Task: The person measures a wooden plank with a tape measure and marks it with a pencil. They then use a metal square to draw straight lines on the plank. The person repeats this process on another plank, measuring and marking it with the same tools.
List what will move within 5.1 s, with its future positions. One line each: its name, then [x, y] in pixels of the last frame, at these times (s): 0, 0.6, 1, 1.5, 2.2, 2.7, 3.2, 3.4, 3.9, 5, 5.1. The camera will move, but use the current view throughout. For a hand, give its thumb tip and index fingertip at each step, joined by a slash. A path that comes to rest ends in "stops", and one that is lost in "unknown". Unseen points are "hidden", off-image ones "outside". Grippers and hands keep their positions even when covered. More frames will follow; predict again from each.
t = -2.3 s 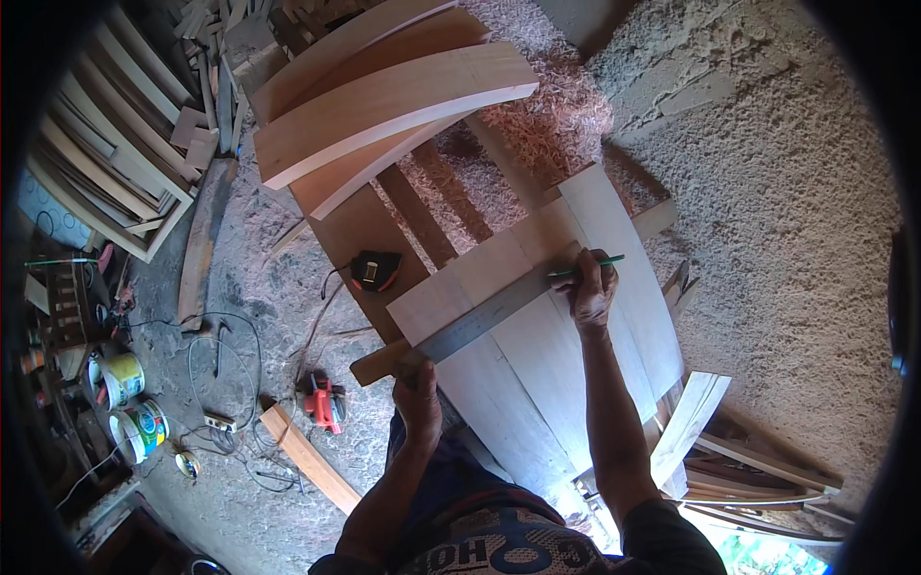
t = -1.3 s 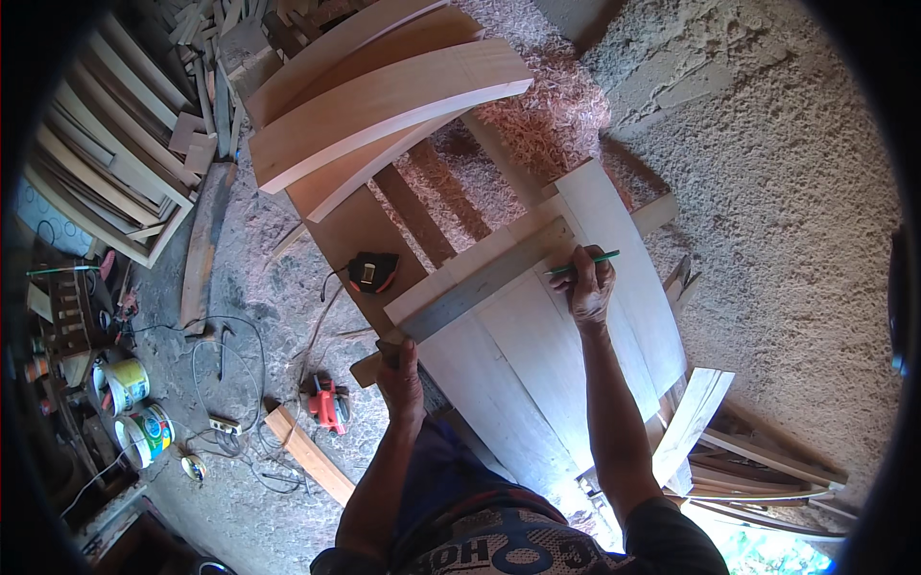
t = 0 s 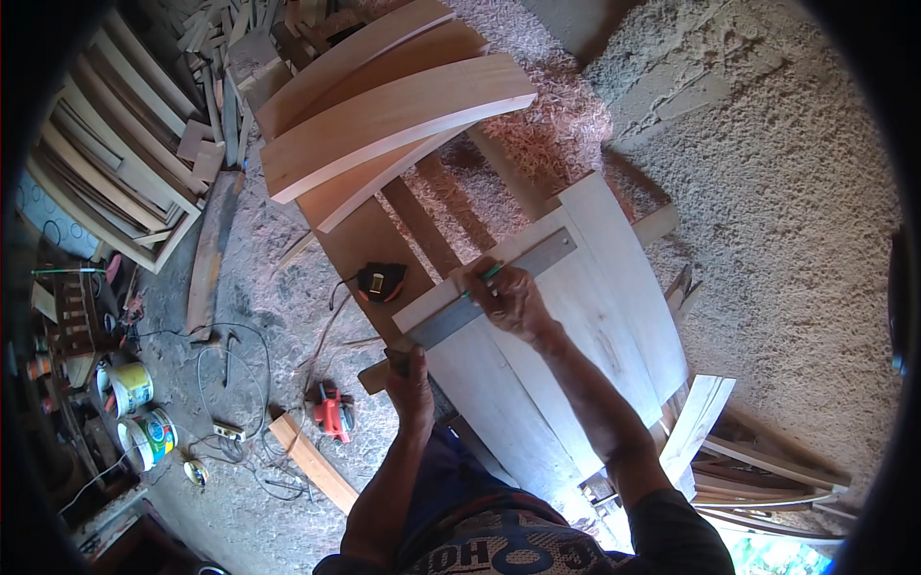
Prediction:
metal try square: [468, 306] [465, 306] [466, 305] [476, 308] [574, 503] [625, 563] [583, 546] [571, 541] [571, 541] hidden hidden
green pencil: [484, 279] [527, 249] [547, 240] [551, 246] hidden hidden hidden hidden hidden [512, 466] [489, 448]
left hand: [418, 350]/[414, 345] [417, 349]/[412, 345] [418, 349]/[414, 344] [416, 345]/[413, 344] [452, 441]/[442, 437] [508, 452]/[502, 446] [478, 467]/[475, 457] [446, 453]/[445, 444] [397, 439]/[394, 434] [342, 399]/[345, 402] [330, 385]/[334, 390]
right hand: [468, 285]/[471, 291] [512, 249]/[515, 265] [533, 238]/[528, 241] [536, 244]/[534, 253] [515, 486]/[530, 463] [560, 517]/[582, 511] [555, 513]/[574, 499] [563, 512]/[579, 500] [571, 500]/[583, 487] [499, 453]/[485, 446] [474, 433]/[462, 428]

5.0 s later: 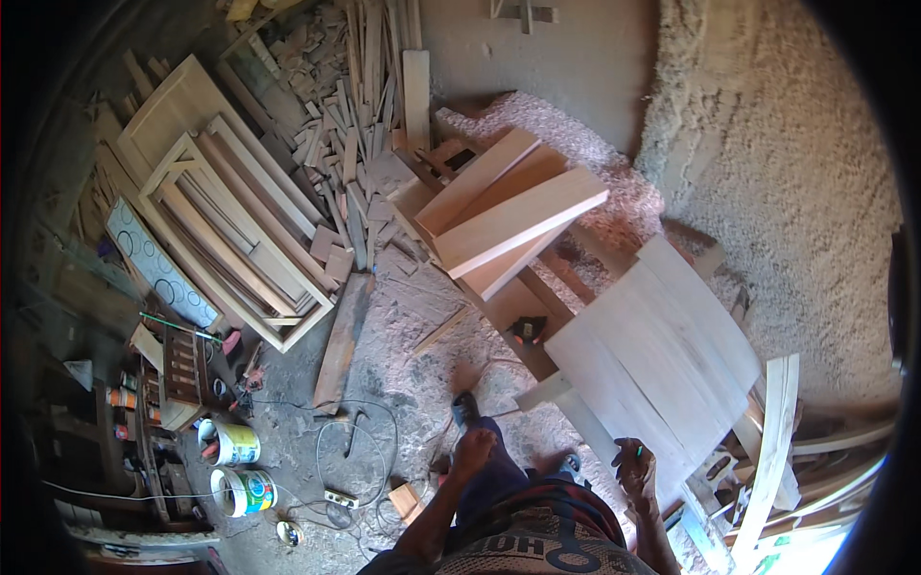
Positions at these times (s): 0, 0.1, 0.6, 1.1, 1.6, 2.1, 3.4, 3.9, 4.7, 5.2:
green pencil: [638, 453] [619, 438] [512, 326] [527, 268] [525, 273] hidden hidden hidden hidden [447, 159]
curved wooden plank: [478, 180] [478, 180] [478, 180] [478, 180] [478, 180] [485, 186] [410, 134] stops
curved wooden plank: [521, 220] [521, 220] [521, 220] [521, 220] [532, 232] [537, 239] [536, 233] [534, 232] [485, 213] [434, 148]
left hand: [492, 433]/[493, 438] [481, 423]/[483, 429] [393, 348]/[396, 352] [400, 282]/[403, 280] [444, 216]/[443, 215] [492, 210]/[494, 221] [476, 205]/[484, 208] [507, 229]/[511, 224] [444, 228]/[445, 238] [398, 182]/[397, 182]
right hand: [627, 439]/[615, 444] [607, 424]/[596, 429] [501, 314]/[501, 320] [515, 255]/[516, 270] [517, 263]/[514, 277] [524, 277]/[523, 291] [519, 273]/[527, 283] [498, 259]/[542, 271] [483, 233]/[487, 236] [436, 155]/[436, 156]

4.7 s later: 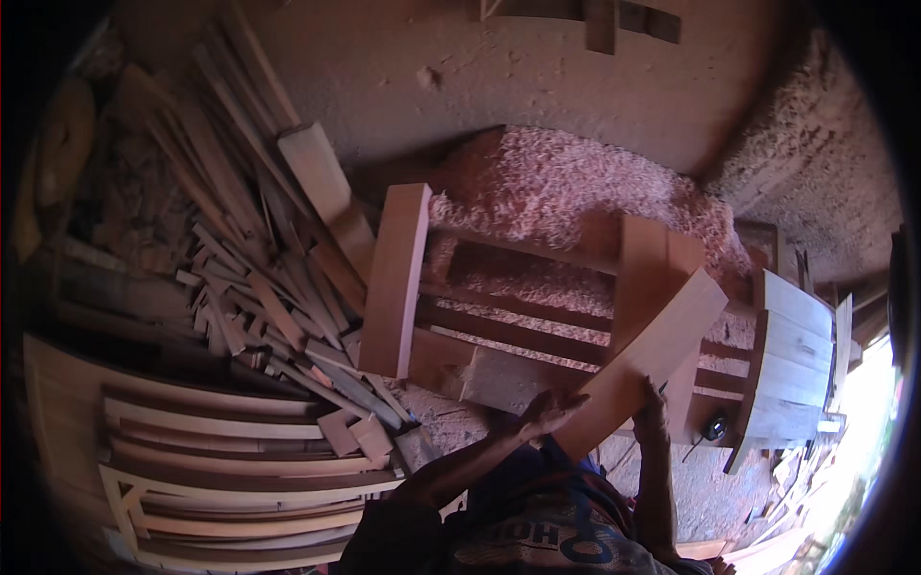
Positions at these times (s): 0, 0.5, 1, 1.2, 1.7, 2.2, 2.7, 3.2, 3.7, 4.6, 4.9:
green pencil: hidden [511, 306] [494, 309] [487, 310] [471, 313] hidden hidden hidden [558, 330] [501, 295] [483, 284]
curved wooden plank: [640, 365] [473, 295] [449, 283] [430, 291] [436, 296] [397, 272] [390, 277] stops
curved wooden plank: [638, 295] [638, 295] [638, 295] [638, 295] [638, 295] [638, 295] [638, 295] [627, 326] [524, 315] [459, 291] [444, 277]
left hand: [583, 401]/[575, 401] [449, 369]/[437, 362] [401, 361]/[362, 352] [387, 368]/[376, 375] [426, 389]/[414, 390] [382, 361]/[365, 367] [515, 375]/[486, 353] [621, 349]/[617, 351] [521, 329]/[522, 338] [459, 306]/[461, 309] [431, 346]/[409, 328]
right hand: [640, 382]/[636, 377] [488, 306]/[483, 305] [445, 298]/[443, 299] [441, 311]/[442, 312] [444, 321]/[443, 324] [414, 308]/[426, 311] [649, 368]/[652, 366] [645, 378]/[655, 367] [543, 321]/[542, 311] [486, 291]/[480, 292] [469, 274]/[465, 267]

